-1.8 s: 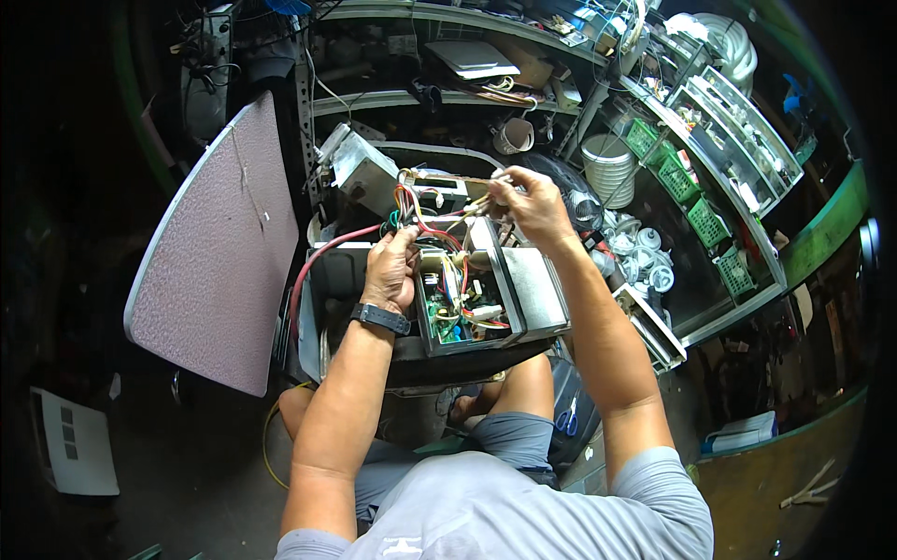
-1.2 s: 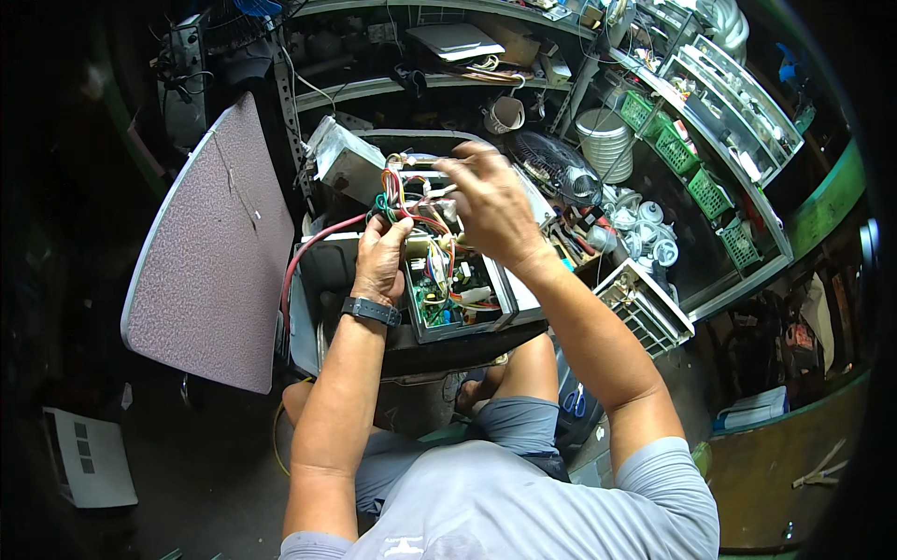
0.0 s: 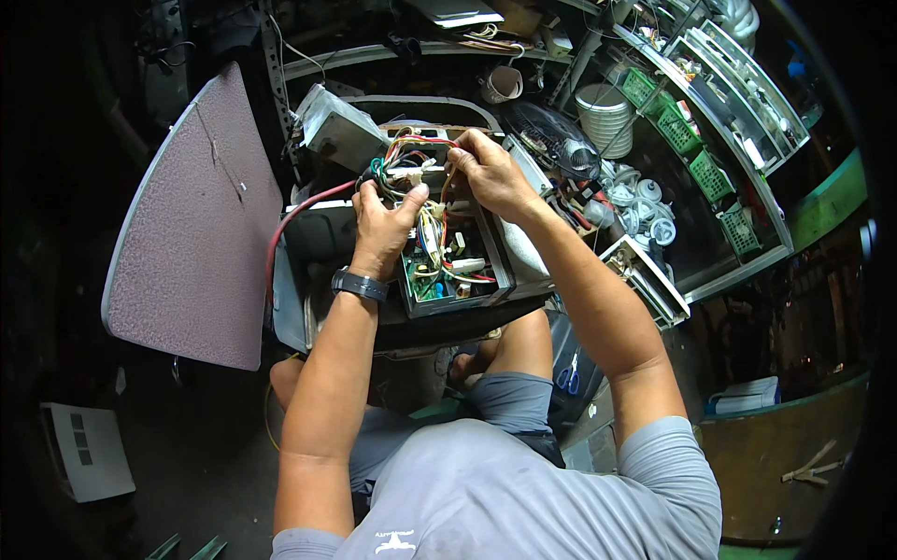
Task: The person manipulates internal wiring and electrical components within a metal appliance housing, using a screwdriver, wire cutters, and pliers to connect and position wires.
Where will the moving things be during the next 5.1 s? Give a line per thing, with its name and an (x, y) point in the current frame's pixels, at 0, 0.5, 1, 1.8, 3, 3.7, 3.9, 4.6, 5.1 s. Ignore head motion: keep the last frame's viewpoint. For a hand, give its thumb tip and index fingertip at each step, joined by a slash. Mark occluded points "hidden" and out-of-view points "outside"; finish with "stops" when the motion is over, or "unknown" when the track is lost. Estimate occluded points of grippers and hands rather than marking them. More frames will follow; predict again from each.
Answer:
red, yellow and white wire bundle with connector: (443, 144) (425, 148) (411, 150) (428, 158) (428, 156) (418, 165) (408, 191) (406, 191) (416, 182)
left hand: (420, 191)/(390, 181) (404, 194)/(384, 185) (407, 193)/(387, 186) (424, 207)/(410, 192) (432, 206)/(426, 201) (423, 236)/(430, 212) (436, 230)/(431, 219) (432, 222)/(433, 225) (438, 207)/(433, 213)
right hand: (446, 154)/(449, 157) (427, 155)/(435, 145) (428, 182)/(424, 153) (443, 197)/(444, 173) (444, 194)/(444, 176) (428, 160)/(413, 146) (439, 199)/(433, 175) (431, 254)/(443, 242) (456, 264)/(453, 246)

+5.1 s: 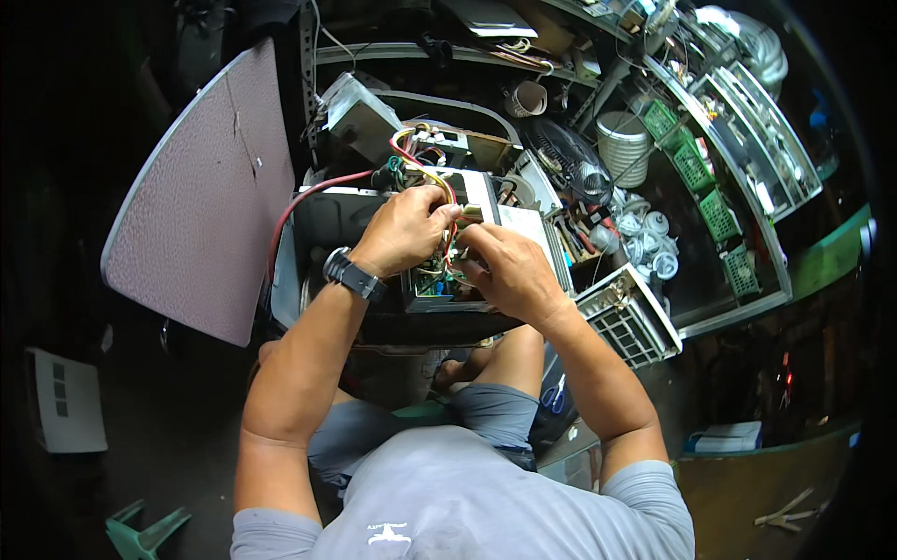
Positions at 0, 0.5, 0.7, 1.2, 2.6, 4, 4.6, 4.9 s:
red, yellow and white wire bundle with connector: (435, 179) (433, 175) (439, 173) (469, 156) (422, 170) (418, 180) (411, 188) (376, 122)
left hand: (453, 207)/(446, 213) (454, 203)/(451, 214) (460, 199)/(457, 213) (491, 179)/(490, 195) (448, 270)/(454, 260) (451, 282)/(455, 271) (422, 301)/(417, 285) (353, 184)/(351, 169)
right hand: (462, 265)/(462, 247) (462, 260)/(452, 249) (468, 258)/(456, 250) (484, 272)/(489, 235) (474, 283)/(480, 263) stops

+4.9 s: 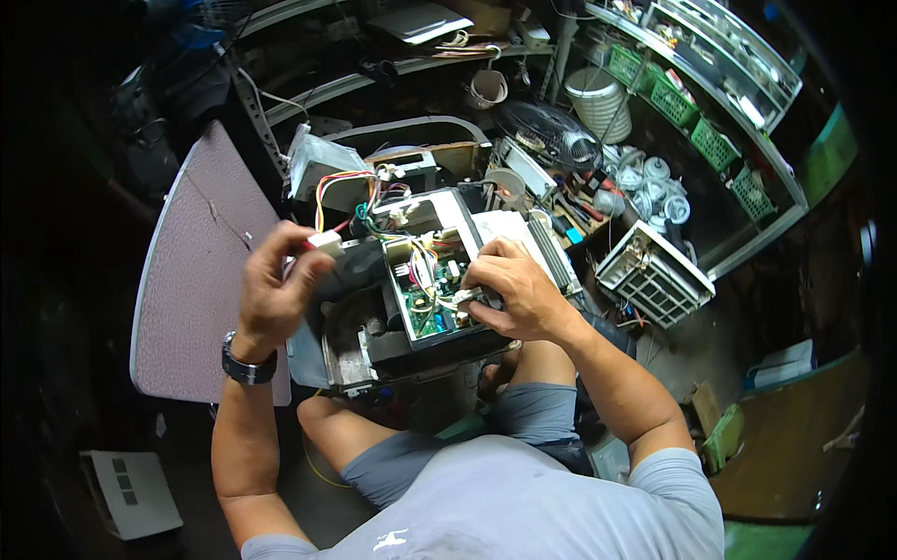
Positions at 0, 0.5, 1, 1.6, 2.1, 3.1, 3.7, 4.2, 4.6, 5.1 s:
red, yellow and white wire bundle with connector: (325, 185) (309, 212) (341, 232) stops
white wire with connector: hidden hidden hidden hidden hidden hidden (418, 235) (404, 259) (422, 255) (409, 265)
left hand: (318, 257)/(315, 241) (332, 312)/(330, 288) (405, 260)/(406, 235) (372, 243)/(387, 224) (391, 229)/(388, 222) (399, 225)/(399, 221) (391, 215)/(389, 204) (373, 257)/(387, 236) (401, 285)/(411, 264) (390, 301)/(391, 290)
right hand: (471, 309)/(472, 287) (461, 309)/(470, 288) (435, 291)/(438, 274) (421, 271)/(443, 256) (424, 258)/(443, 248) (424, 259)/(432, 238) (421, 261)/(428, 228) (414, 286)/(413, 246) (428, 268)/(427, 254) (411, 306)/(418, 284)

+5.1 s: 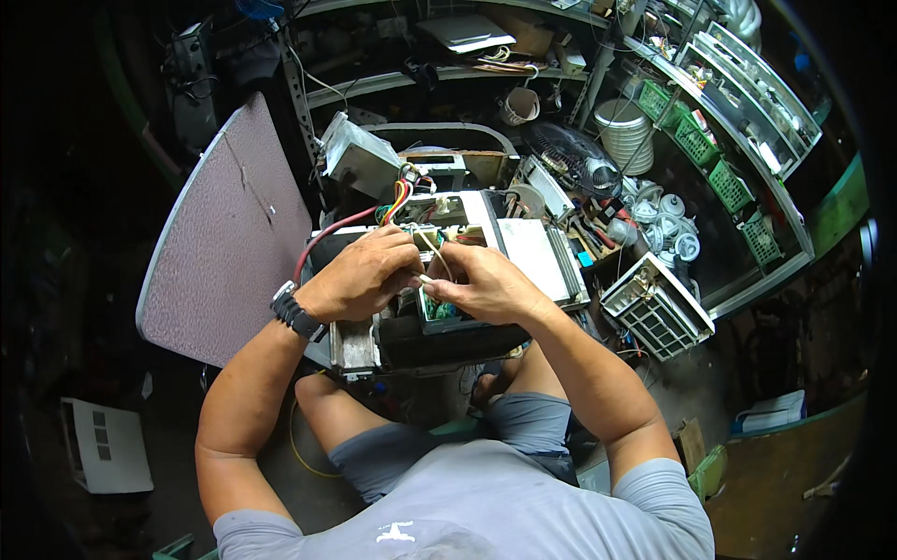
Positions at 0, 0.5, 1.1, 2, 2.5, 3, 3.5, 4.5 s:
white wire with connector: (433, 252) (426, 239) (397, 256) (405, 255) (411, 254) (404, 250) (413, 255) (413, 255)
left hand: (409, 285)/(412, 274) (355, 232)/(362, 227) (395, 256)/(386, 243) (439, 277)/(430, 275) (430, 277)/(430, 281) (409, 274)/(405, 268) (439, 302)/(438, 292) (426, 298)/(430, 290)
right hand: (429, 291)/(438, 273) (450, 302)/(442, 268) (460, 296)/(436, 248) (440, 304)/(436, 284) (441, 296)/(440, 289) (430, 297)/(428, 281) (459, 286)/(456, 272) (451, 290)/(442, 274)

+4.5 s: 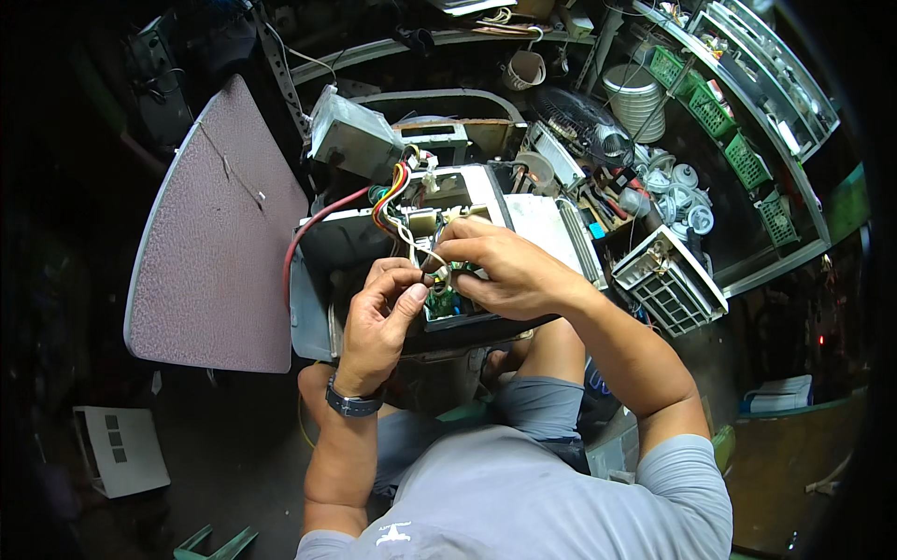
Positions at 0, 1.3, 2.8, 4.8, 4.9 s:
left hand: (424, 292)/(428, 282) (459, 334)/(437, 313) (459, 342)/(433, 302) (398, 299)/(399, 308) (399, 298)/(400, 307)
right hand: (452, 282)/(441, 263) (459, 329)/(469, 306) (462, 345)/(469, 306) (582, 348)/(596, 338) (579, 346)/(593, 336)

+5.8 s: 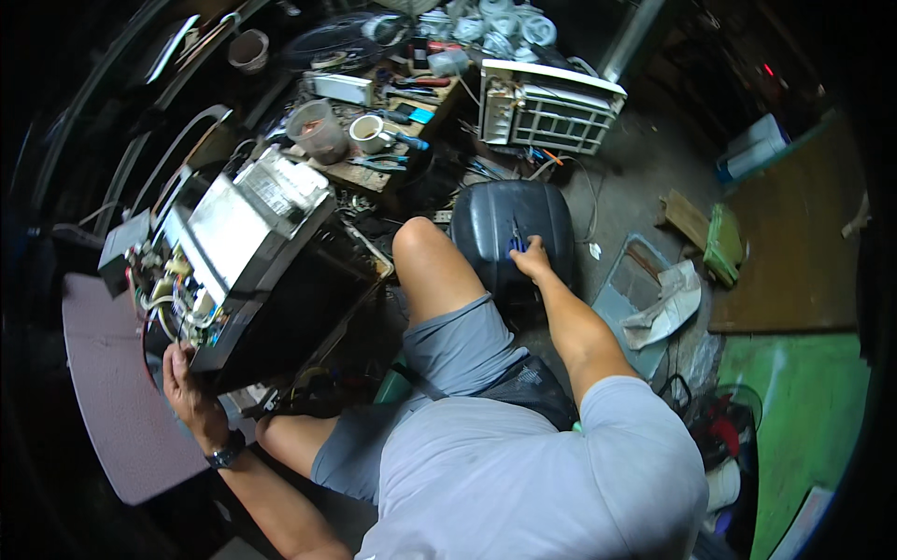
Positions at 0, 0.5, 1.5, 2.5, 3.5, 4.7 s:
blue-handled scissors: (517, 241) (490, 203) (284, 294) (265, 303) (230, 310) (221, 323)
left hand: (176, 346)/(186, 338) (198, 336)/(205, 337) (204, 343)/(212, 340) (179, 348)/(196, 342) (181, 342)/(196, 341) (173, 354)/(193, 355)
right hand: (517, 253)/(530, 241) (487, 223)/(464, 191) (261, 299)/(240, 270) (268, 306)/(253, 288) (228, 299)/(238, 285) (207, 311)/(209, 287)

